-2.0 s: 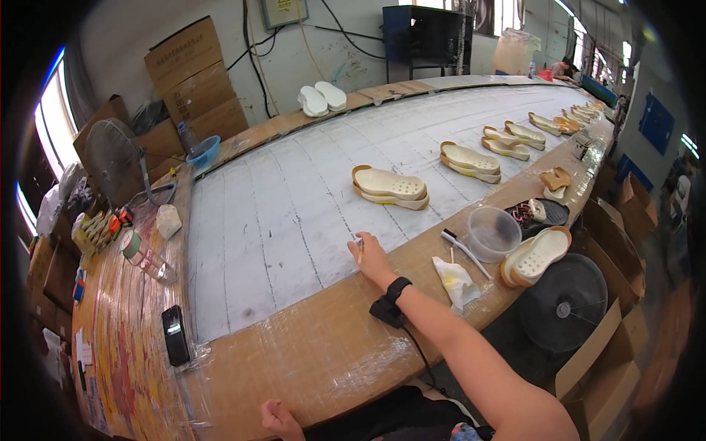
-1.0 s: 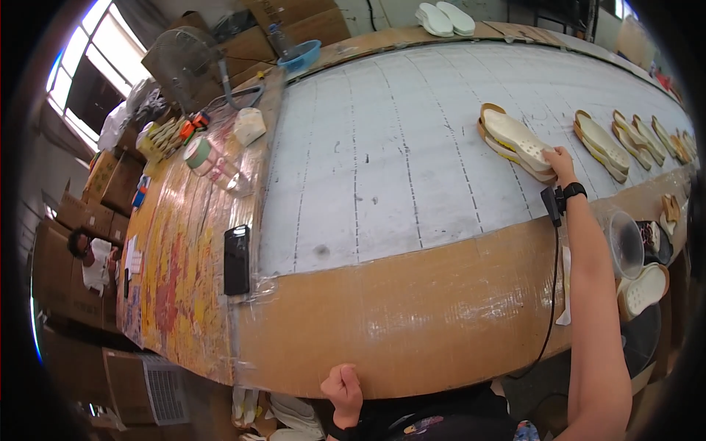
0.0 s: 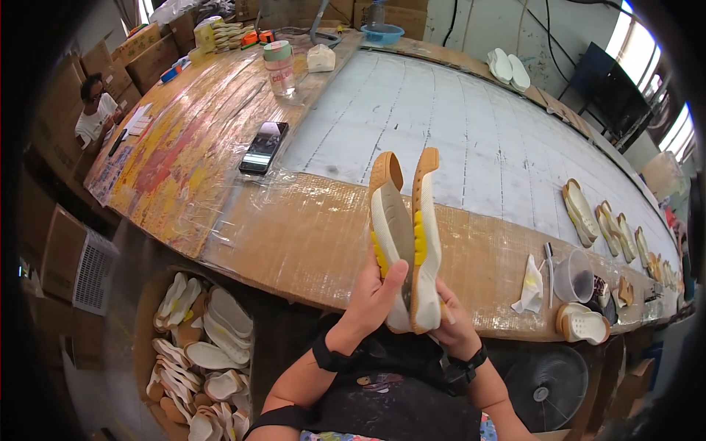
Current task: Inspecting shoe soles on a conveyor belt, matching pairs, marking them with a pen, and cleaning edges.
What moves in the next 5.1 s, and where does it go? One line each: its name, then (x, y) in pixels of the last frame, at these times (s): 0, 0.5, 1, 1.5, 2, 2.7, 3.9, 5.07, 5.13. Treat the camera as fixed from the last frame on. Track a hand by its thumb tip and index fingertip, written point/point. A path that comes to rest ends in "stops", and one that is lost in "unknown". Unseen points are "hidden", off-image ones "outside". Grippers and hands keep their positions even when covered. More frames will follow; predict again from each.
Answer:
white and tan shoe sole: (426, 240) (423, 232) (451, 253) (444, 257) (435, 262) (450, 250) stops
white and tan shoe sole: (392, 237) (384, 225) (413, 254) (408, 256) (399, 257) (385, 274) (426, 286) (373, 272) (375, 271)
thin white marking pen: (446, 312) (434, 313) (451, 333) (446, 336) (442, 338) (477, 301) (436, 310) (456, 335) (457, 336)
left hand: (407, 266)/(395, 238) (419, 278)/(358, 233) (384, 256)/(387, 237) (384, 268)/(384, 255) (372, 265)/(373, 252) (368, 269)/(374, 247) (407, 295)/(408, 266) (327, 256)/(353, 238) (330, 256)/(358, 239)
right hand: (426, 304)/(418, 269) (418, 301)/(420, 269) (434, 321)/(427, 297) (429, 325)/(419, 291) (423, 326)/(413, 295) (475, 279)/(487, 260) (399, 317)/(448, 253) (420, 355)/(445, 294) (414, 348)/(442, 298)

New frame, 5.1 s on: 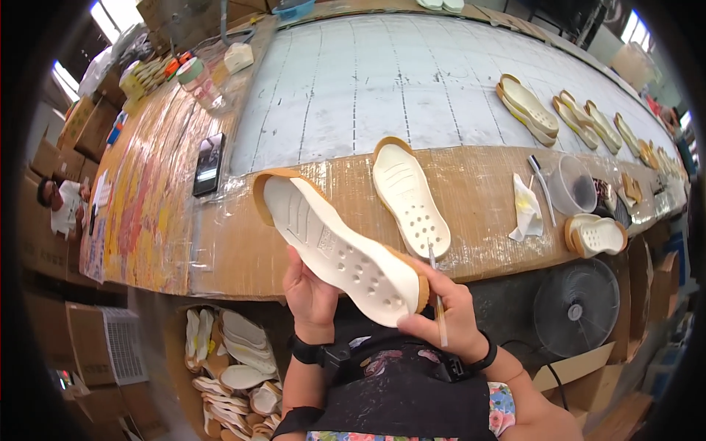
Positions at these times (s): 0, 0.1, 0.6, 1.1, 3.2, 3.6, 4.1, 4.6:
white and tan shoe sole: (340, 249) (343, 247) (356, 245) (677, 240) hidden hidden hidden hidden
pair of white and tan shoe soles: (527, 109) (527, 109) (527, 109) (527, 109) (391, 206) (391, 218) (396, 225) (400, 237)
left hand: (287, 250)/(306, 223) (288, 250)/(311, 223) (332, 238)/(325, 216) (376, 241)/(378, 231) (416, 250)/(382, 205) (431, 280)/(356, 212) (370, 250)/(353, 208) (366, 254)/(357, 225)
right hand: (400, 329)/(412, 253) (395, 321)/(411, 257) (397, 322)/(408, 270) (670, 298)/(666, 265) (449, 258)/(432, 240) (439, 284)/(423, 255) (449, 287)/(431, 255) (451, 293)/(437, 260)

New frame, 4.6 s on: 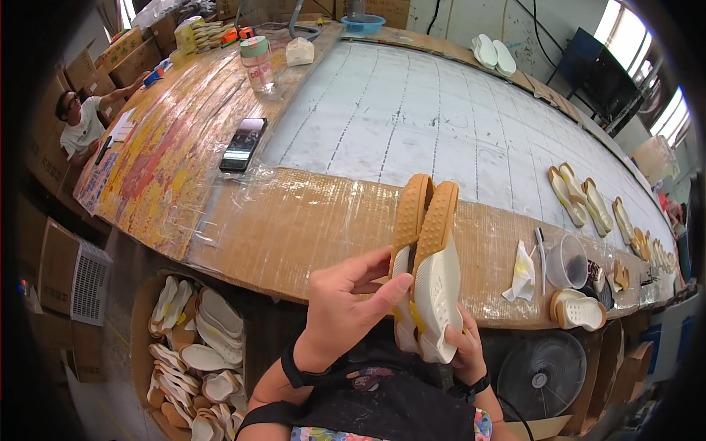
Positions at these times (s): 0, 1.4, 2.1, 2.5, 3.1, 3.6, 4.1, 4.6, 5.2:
white and tan shoe sole: (424, 240) (424, 240) (420, 253) (371, 252) (222, 400) hidden hidden hidden hidden
pair of white and tan shoe soles: (427, 268) (418, 246) (394, 246) (332, 273) (203, 405) (216, 402) stops
thin white marking pen: hidden (456, 319) (451, 276) (434, 316) hidden hidden hidden hidden hidden
left hand: (402, 274)/(398, 248) (382, 272)/(404, 262) (370, 254)/(393, 252) (328, 280)/(357, 271) (209, 396)/(210, 385) (230, 302)/(228, 299) (326, 262)/(324, 260) (325, 268)/(317, 266) (325, 272)/(313, 281)
right hand: (448, 329)/(439, 298) (400, 343)/(442, 288) (425, 277)/(432, 248) (408, 296)/(400, 265) (425, 225)/(417, 212) (421, 229)/(414, 223) (466, 177)/(471, 174) (456, 181)/(457, 191) (456, 183)/(458, 192)

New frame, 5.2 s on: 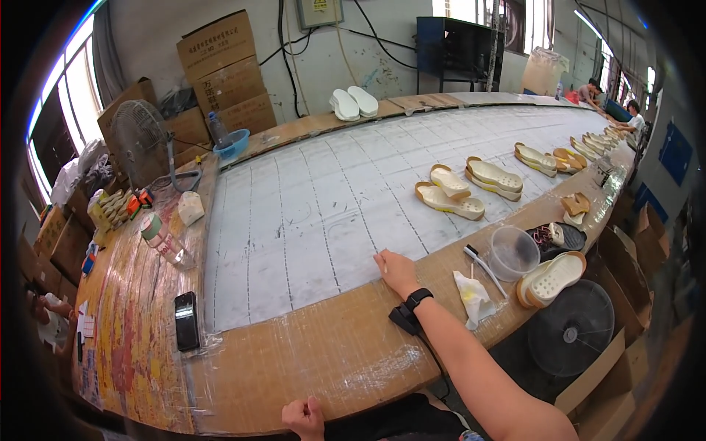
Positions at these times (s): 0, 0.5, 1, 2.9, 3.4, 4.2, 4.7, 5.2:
white and tan shoe sole: (449, 182) (449, 182) (438, 180) (302, 382) (278, 389) (280, 411) (283, 414) (298, 410)
white and tan shoe sole: (449, 202) (449, 202) (433, 202) (290, 384) (299, 361) (301, 386) (299, 387) (313, 386)
thin white marking pen: hidden hidden hidden hidden (383, 369) (402, 396) (397, 395) (393, 399)
left hand: (311, 398)/(308, 407) (305, 397)/(309, 402) (299, 407)/(310, 417) (347, 382)/(303, 360) (307, 371)/(285, 356) (279, 396)/(297, 372) (272, 403)/(286, 378) (280, 400)/(293, 380)
right hand: (376, 256)/(384, 261) (389, 236)/(386, 241) (459, 185)/(471, 190) (390, 377)/(371, 366) (346, 413)/(361, 342) (379, 403)/(363, 386) (368, 413)/(359, 386) (371, 420)/(360, 399)

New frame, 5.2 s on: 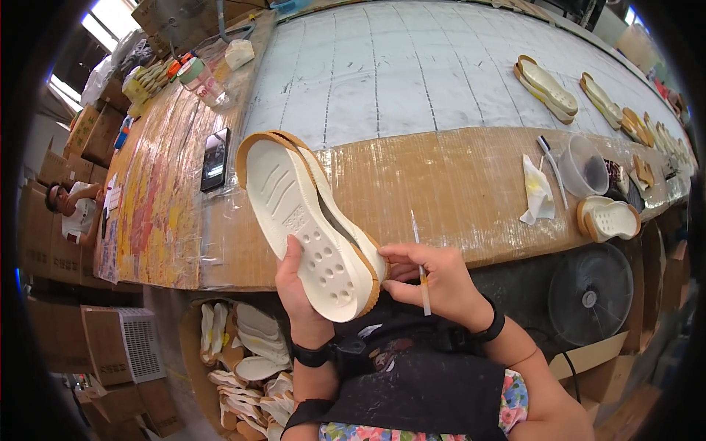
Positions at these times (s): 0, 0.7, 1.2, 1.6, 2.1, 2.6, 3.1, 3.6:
white and tan shoe sole: (306, 228) (308, 230) (309, 227) (276, 236) (253, 280) (245, 270) (238, 278) (245, 288)
white and tan shoe sole: (334, 209) (338, 212) (340, 210) (302, 208) (267, 225) (259, 231) (253, 235) (292, 210)
thin white marking pen: (421, 265) (423, 272) (425, 270) (427, 283) (419, 269) (438, 254) (421, 276) (438, 260)
right hand: (389, 283)/(384, 253) (393, 287)/(386, 255) (396, 283)/(388, 255) (397, 278)/(398, 268) (394, 267)/(395, 258) (402, 264)/(399, 255) (384, 285)/(369, 262) (404, 262)/(390, 246)

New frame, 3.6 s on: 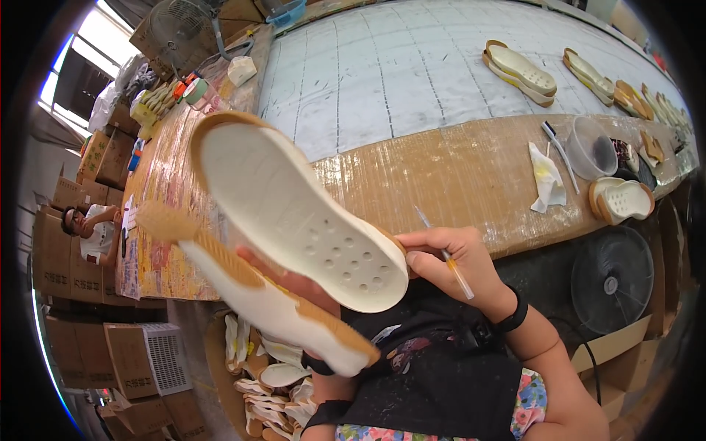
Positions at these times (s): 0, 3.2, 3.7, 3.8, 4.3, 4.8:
white and tan shoe sole: (261, 292) hidden (281, 292) (281, 292) (302, 268) (307, 262)
white and tan shoe sole: (300, 215) hidden (317, 229) (317, 229) (346, 223) (352, 222)
thin white marking pen: (445, 254) (445, 271) (466, 260) (470, 261) (470, 263) (465, 274)
right hand: (411, 258)/(396, 243) (409, 284)/(410, 267) (435, 255)/(425, 248) (437, 254)/(426, 247) (439, 254)/(434, 244) (436, 264)/(425, 251)

